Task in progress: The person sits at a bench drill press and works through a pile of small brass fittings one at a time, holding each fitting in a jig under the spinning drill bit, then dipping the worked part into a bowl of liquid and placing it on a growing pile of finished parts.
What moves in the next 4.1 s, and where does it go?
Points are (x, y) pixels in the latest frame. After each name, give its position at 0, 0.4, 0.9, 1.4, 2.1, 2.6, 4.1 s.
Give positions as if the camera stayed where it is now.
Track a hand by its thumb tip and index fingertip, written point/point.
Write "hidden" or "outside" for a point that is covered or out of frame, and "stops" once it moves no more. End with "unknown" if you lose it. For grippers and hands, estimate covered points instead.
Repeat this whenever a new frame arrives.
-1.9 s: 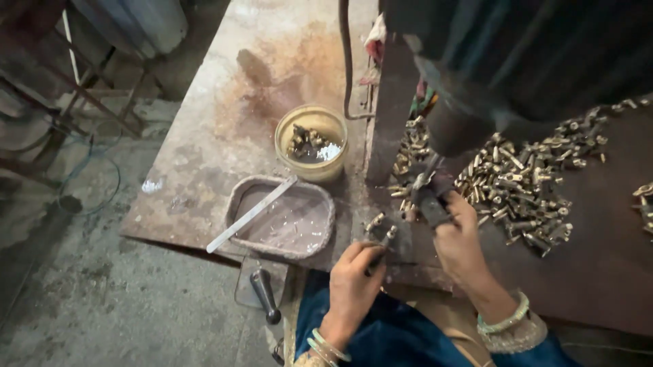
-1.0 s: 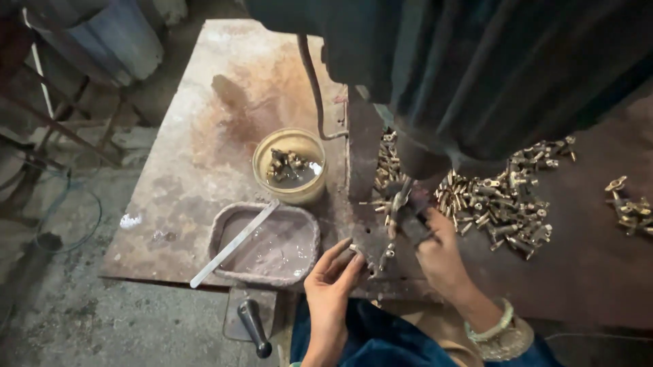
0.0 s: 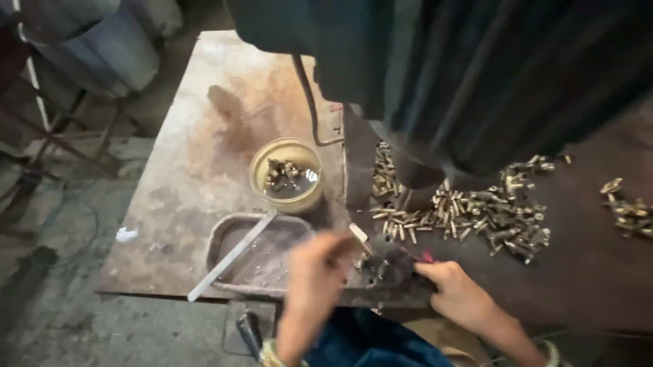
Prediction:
dark hand-held jig: (400, 267) (411, 249) (403, 208) (403, 209) (403, 205) (411, 215) (415, 220)
brass fitting: (381, 245) (392, 241) (383, 206) (383, 201) (384, 195) (399, 203) (402, 206)
brass fitting: hidden hidden hidden (490, 228) hidden hidden (355, 273)
left hand: (353, 246)/(352, 229) (397, 267)/(384, 243) (380, 248)/(380, 237) (495, 235)/(485, 218) (492, 253)/(497, 248) (288, 265)/(291, 253) (363, 275)/(357, 262)
right hand: (431, 287)/(413, 260) (413, 264)/(405, 231) (412, 227)/(399, 203) (412, 233)/(405, 212) (406, 229)/(405, 200) (421, 242)/(413, 225) (418, 238)/(402, 214)

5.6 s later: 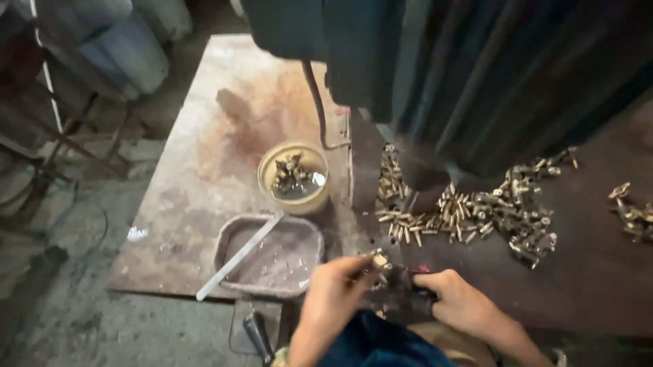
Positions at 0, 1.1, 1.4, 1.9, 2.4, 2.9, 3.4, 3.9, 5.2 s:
dark hand-held jig: (406, 282) (400, 241) (408, 233) (409, 212) (404, 216) (412, 224) stops
brass fitting: hidden hidden hidden (392, 201) (388, 204) (400, 208) (398, 215) (398, 211) (400, 210)
brass fitting: hidden hidden (507, 200) (380, 271) hidden hidden hidden (355, 311) (352, 258)
left hand: (368, 263)/(368, 248) (421, 290)/(423, 265) (507, 226)/(517, 215) (387, 275)/(381, 267) (441, 246)/(444, 238) (287, 269)/(288, 260) (301, 275)/(303, 267) (365, 304)/(359, 296) (362, 266)/(351, 245)
right hand: (434, 293)/(413, 273) (411, 252)/(419, 222) (414, 244)/(414, 217) (408, 230)/(399, 200) (418, 234)/(416, 205) (423, 247)/(414, 216) (407, 249)/(396, 227) (414, 244)/(403, 219) (412, 240)/(395, 221)

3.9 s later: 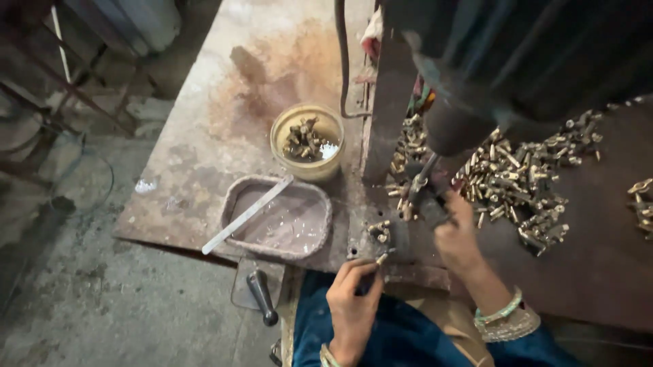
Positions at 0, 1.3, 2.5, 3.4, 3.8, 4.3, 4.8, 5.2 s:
dark hand-held jig: (430, 199) (432, 199) (423, 251) (427, 196) (435, 185) (422, 194) (419, 188) (428, 194)
brass fitting: (417, 185) (421, 182) (405, 234) hidden hidden hidden hidden hidden
brass fitting: (367, 277) (369, 226) (380, 236) (420, 174) (418, 178) (410, 177) (406, 172) (410, 183)
left hand: (378, 272)/(373, 263) (378, 234)/(368, 214) (385, 230)/(388, 204) (424, 187)/(419, 165) (484, 263)/(495, 246) (499, 234)/(493, 214) (419, 243)/(421, 235) (448, 289)/(447, 287)
right hand: (431, 218)/(421, 193) (430, 213)/(415, 192) (428, 261)/(414, 233) (421, 209)/(417, 185) (432, 216)/(419, 189) (426, 217)/(418, 187) (422, 209)/(419, 180) (417, 204)/(408, 185)

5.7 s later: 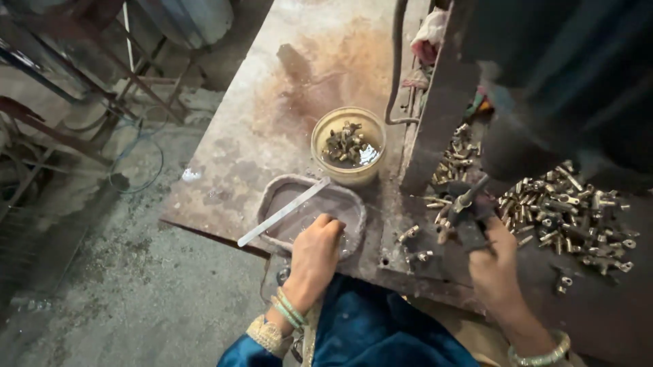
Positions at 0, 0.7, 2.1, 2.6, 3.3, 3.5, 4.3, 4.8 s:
dark hand-held jig: (470, 218) (471, 218) (475, 221) (445, 279) (470, 217) (475, 209) (484, 204) (485, 203)
brass fitting: (461, 202) (459, 199) (460, 196) (424, 252) hidden hidden hidden hidden
brass fitting: hidden (377, 271) hidden hidden (465, 197) (450, 205) (458, 198) (463, 192)
left hand: (340, 235)/(344, 230) (390, 273)/(388, 264) (441, 220)/(433, 197) (416, 260)/(421, 241) (465, 215)/(466, 192) (423, 208)/(427, 191) (448, 311)/(456, 297) (428, 271)/(438, 245)
right hand: (470, 240)/(458, 216) (469, 243)/(457, 214) (466, 237)/(460, 208) (471, 305)/(453, 267) (462, 230)/(460, 198) (477, 229)/(474, 204) (473, 207)/(455, 200) (477, 209)/(456, 189)

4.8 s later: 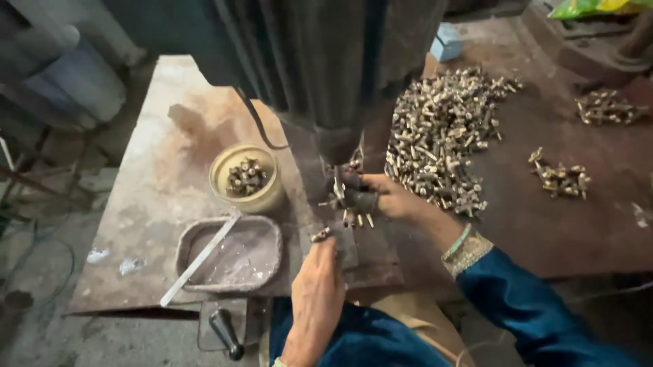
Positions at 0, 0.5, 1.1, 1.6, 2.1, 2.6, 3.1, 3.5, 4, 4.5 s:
dark hand-held jig: (356, 194) (357, 197) (352, 205) (359, 207) (357, 206) (350, 208) (350, 206) (368, 253) (339, 243) (357, 224)
brass fitting: (338, 190) (338, 194) (341, 196) (347, 195) (343, 195) (337, 197) (337, 194) (352, 246) (240, 175) hidden
brass fitting: hidden hidden hidden hidden (309, 277) (308, 242) (303, 246) (312, 239) (324, 229) (335, 220)
left hand: (334, 266)/(335, 240) (387, 249)/(386, 247) (259, 268)/(259, 259) (299, 274)/(297, 265) (320, 272)/(313, 266) (314, 253)/(308, 237) (307, 254)/(297, 237) (306, 257)/(309, 232) (245, 186)/(232, 165) (333, 228)/(321, 213)
right hand: (350, 200)/(334, 189) (353, 205)/(340, 187) (352, 220)/(340, 206) (365, 225)/(351, 206) (357, 221)/(344, 207) (355, 223)/(338, 210) (349, 217)/(331, 205) (375, 250)/(373, 227) (363, 270)/(336, 255) (350, 235)/(345, 216)

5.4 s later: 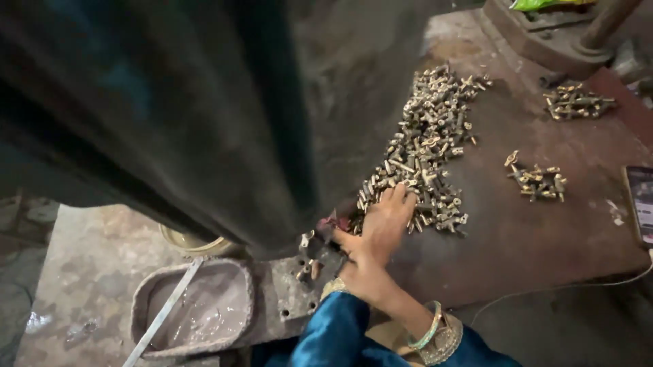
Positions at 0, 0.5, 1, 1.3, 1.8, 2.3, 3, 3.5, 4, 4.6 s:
dark hand-held jig: (326, 248) (322, 235) (324, 237) (313, 242) (322, 253) (326, 256) (329, 259) (328, 266) (332, 260) (324, 263)
brass fitting: (306, 242) (301, 237) (302, 237) (302, 221) (308, 242) (313, 245) (312, 245) (311, 252) (316, 246) (307, 249)
brass fitting: hidden (356, 322) hidden hidden hidden hidden (279, 352) (272, 311) (275, 296) (250, 283)
left hand: (373, 216)/(367, 214) (368, 334)/(362, 310) (307, 312)/(307, 297) (376, 256)/(375, 241) (212, 342)/(213, 333) (233, 343)/(233, 332) (294, 345)/(284, 341) (280, 319)/(276, 303) (271, 323)/(244, 293) (256, 302)/(234, 268)
right hand: (322, 260)/(310, 242) (317, 244)/(299, 234) (320, 250)/(301, 241) (328, 267)/(326, 238) (330, 272)/(309, 263) (331, 275)/(316, 263) (328, 271)/(314, 263) (326, 278)/(310, 263) (326, 264)/(313, 248) (320, 265)/(308, 249)

